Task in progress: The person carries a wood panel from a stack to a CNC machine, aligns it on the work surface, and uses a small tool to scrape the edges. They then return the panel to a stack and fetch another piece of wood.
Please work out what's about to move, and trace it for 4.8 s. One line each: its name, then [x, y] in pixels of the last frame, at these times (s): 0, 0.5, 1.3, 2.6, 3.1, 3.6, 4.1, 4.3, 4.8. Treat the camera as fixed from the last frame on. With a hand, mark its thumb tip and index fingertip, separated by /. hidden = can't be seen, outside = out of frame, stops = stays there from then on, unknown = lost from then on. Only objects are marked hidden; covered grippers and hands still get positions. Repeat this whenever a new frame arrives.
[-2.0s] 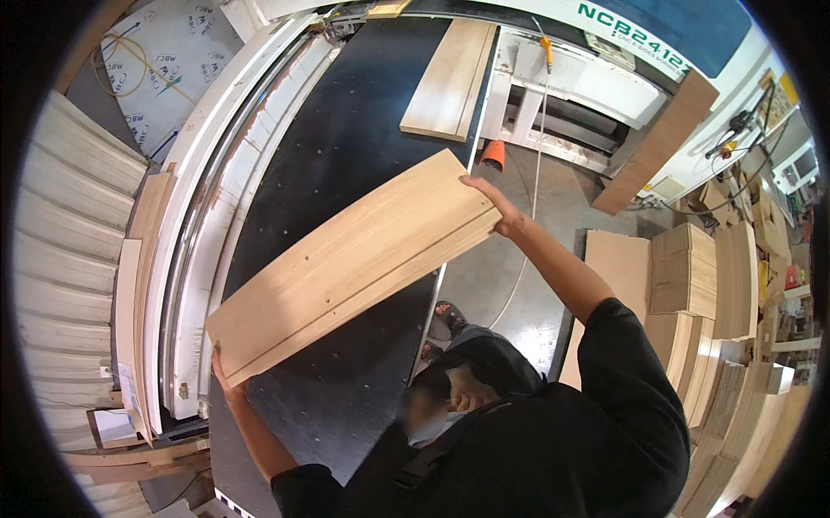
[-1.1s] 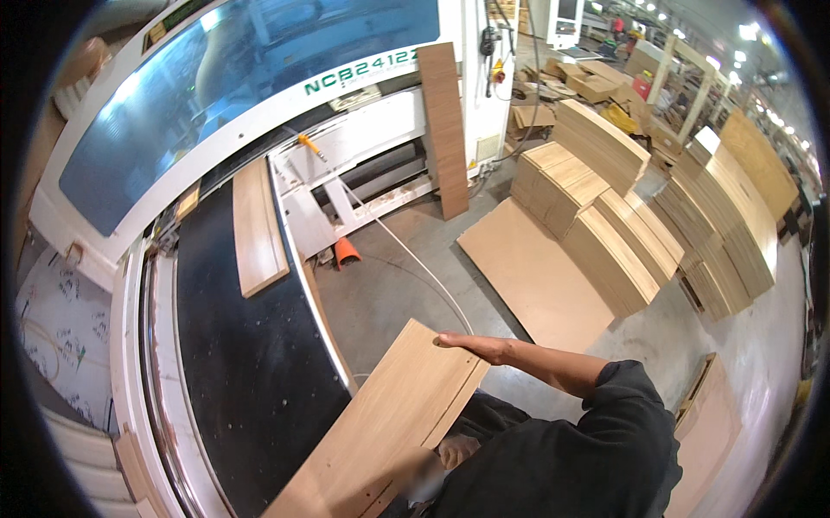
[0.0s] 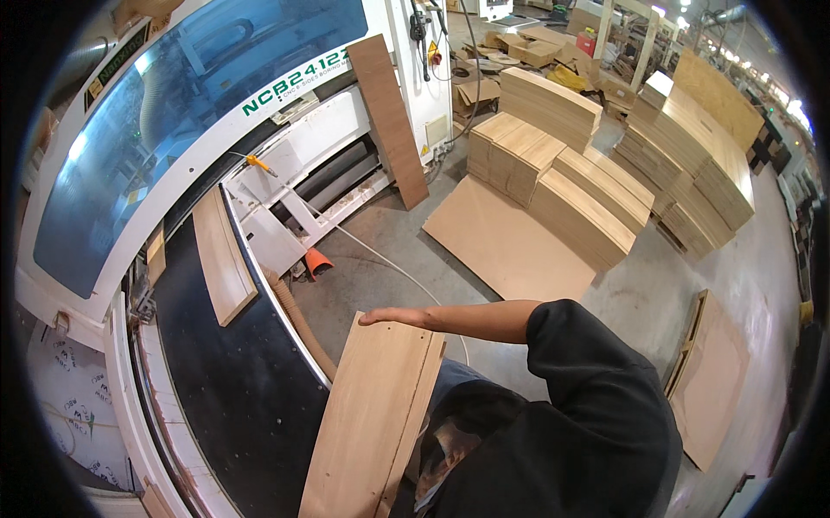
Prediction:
bundle of light wood panels with groove and drilled holes: [363, 440] [365, 439] [397, 431] [607, 394] [682, 357] [712, 297] [717, 238] [714, 209] [701, 154]
right hand: [362, 319]/[361, 344] [371, 323]/[365, 344] [440, 305]/[426, 337] [694, 389]/[677, 387] [716, 423]/[707, 415] [740, 370]/[733, 362] [758, 251]/[750, 251] [750, 206]/[743, 208] [716, 137]/[710, 141]

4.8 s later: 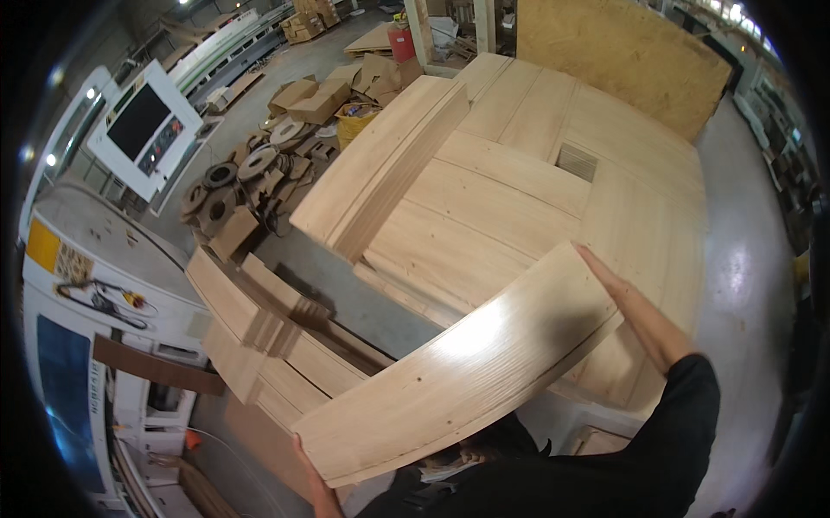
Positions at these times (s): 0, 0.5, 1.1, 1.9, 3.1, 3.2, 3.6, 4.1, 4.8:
bundle of light wood panels with groove and drilled holes: [447, 383] [453, 210] [447, 191] [446, 188] [452, 185] [455, 189] [464, 188] [458, 191] [458, 178]
left hand: [294, 434]/[314, 417] [328, 341]/[346, 334] [330, 316]/[344, 320] [339, 295]/[359, 294] [343, 146]/[358, 159] [354, 149]/[371, 162] [366, 149]/[385, 160] [365, 150]/[383, 162] [329, 209]/[346, 217]
right hand: [573, 239]/[551, 251] [499, 89]/[489, 102] [494, 93]/[496, 88] [488, 196]/[498, 189] [497, 194]/[505, 193] [497, 199]/[500, 196] [507, 199]/[493, 193] [499, 196]/[491, 196] [455, 282]/[443, 282]

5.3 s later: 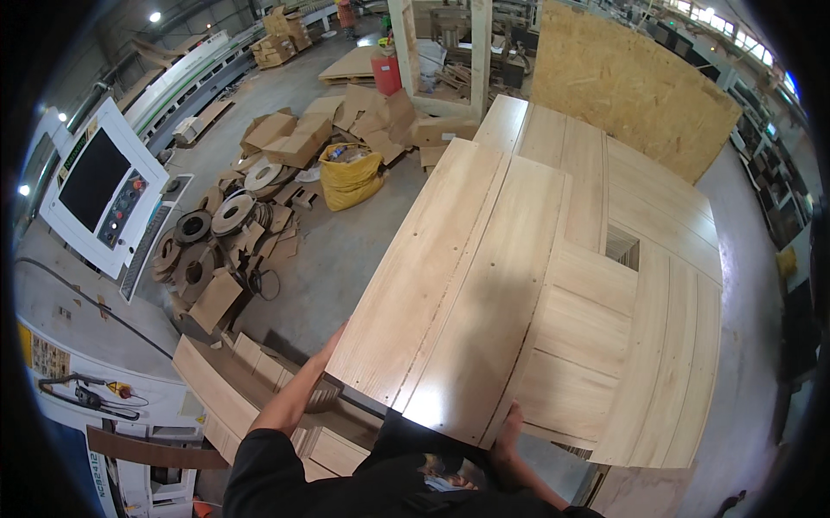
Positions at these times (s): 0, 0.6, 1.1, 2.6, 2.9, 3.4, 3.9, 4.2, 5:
bundle of light wood panels with groove and drilled holes: [503, 272] [523, 283] [525, 287] [536, 302] [533, 312] [525, 328] [525, 264] [525, 248] [521, 254]
left hand: [358, 317]/[378, 317] [363, 338]/[386, 338] [357, 338]/[380, 345] [349, 272]/[367, 269] [354, 239]/[368, 240] [418, 206]/[429, 215] [454, 179]/[463, 201] [449, 180]/[458, 204] [449, 165]/[450, 182]
right hand: [511, 402]/[493, 399] [526, 437]/[516, 429] [502, 445]/[497, 437] [560, 404]/[559, 424] [559, 405]/[554, 433] [582, 394]/[556, 413] [598, 272]/[599, 300] [594, 270]/[589, 293] [603, 243]/[574, 268]

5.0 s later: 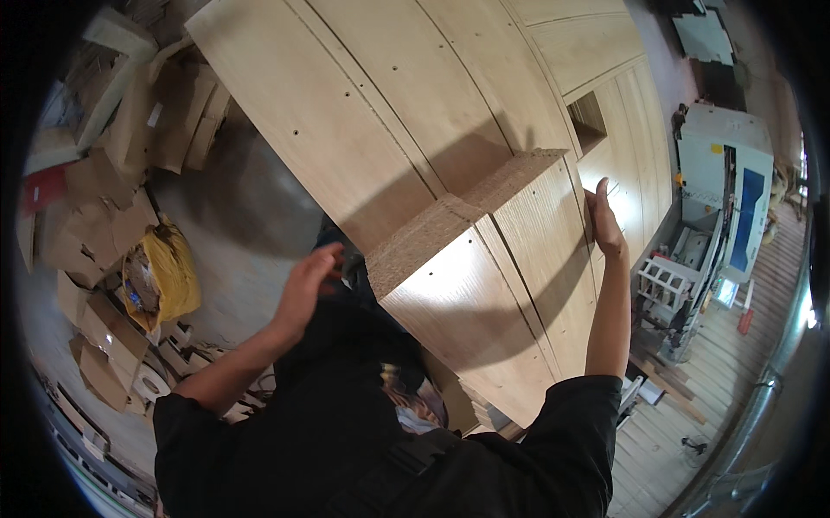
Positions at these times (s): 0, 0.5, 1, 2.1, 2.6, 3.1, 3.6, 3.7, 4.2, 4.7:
bundle of light wood panels with groove and drilled holes: [555, 278] [546, 267] [531, 280] [533, 274] [540, 280] stops
left hand: [331, 256]/[345, 251] [430, 149]/[437, 137] [413, 99]/[408, 114] [434, 96]/[433, 104] [450, 105]/[448, 113] [455, 119]/[456, 134] [460, 123]/[458, 139] [460, 124]/[459, 140] [483, 139]/[471, 148] [496, 154]/[487, 166]
right hand: [602, 179]/[561, 191] [631, 294]/[619, 281] [577, 364]/[556, 347] [564, 348]/[552, 333] [569, 353]/[558, 339] [564, 354]/[556, 340] [565, 355]/[556, 341] [565, 354]/[555, 340] [574, 369]/[559, 355] [570, 367]/[561, 356]

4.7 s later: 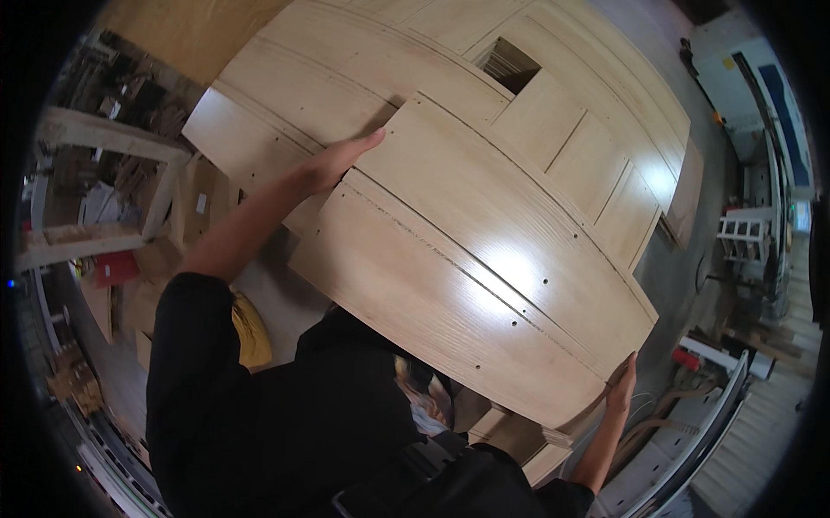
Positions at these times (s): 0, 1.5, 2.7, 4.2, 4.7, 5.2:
bundle of light wood panels with groove and drilled holes: [538, 246] [530, 226] [527, 232] [524, 224] [511, 205] [527, 205]
left hand: [381, 129]/[402, 147] [307, 255]/[348, 249] [315, 254]/[350, 251] [365, 132]/[378, 125] [401, 83]/[401, 54] [620, 222]/[603, 211]
right hand: [634, 355]/[623, 346] [476, 80]/[472, 115] [471, 77]/[472, 105] [626, 334]/[616, 336] [619, 403]/[621, 394] [511, 400]/[516, 386]

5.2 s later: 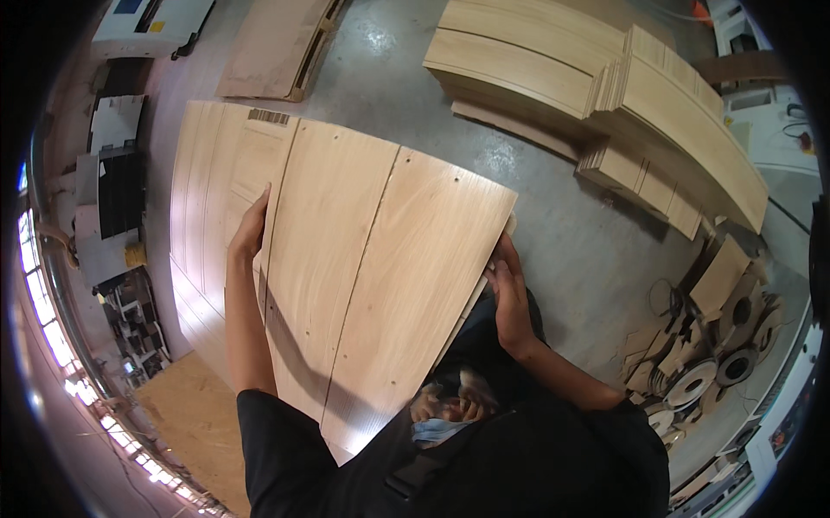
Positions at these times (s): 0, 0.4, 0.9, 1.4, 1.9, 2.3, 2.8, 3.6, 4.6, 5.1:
left hand: [267, 191]/[282, 191] [268, 201]/[282, 206] [272, 200]/[285, 205] [233, 176]/[254, 164] [239, 362]/[244, 320] [626, 81]/[592, 43] outside outside [305, 3]/[304, 5] outside
right hand: [505, 261]/[501, 233] [497, 296]/[497, 261] [500, 298]/[494, 262] [521, 271]/[507, 248] [543, 221]/[523, 220] [627, 93]/[615, 96] [636, 116]/[636, 134] [650, 135]/[652, 154] [409, 33]/[411, 41] [472, 49]/[476, 53]

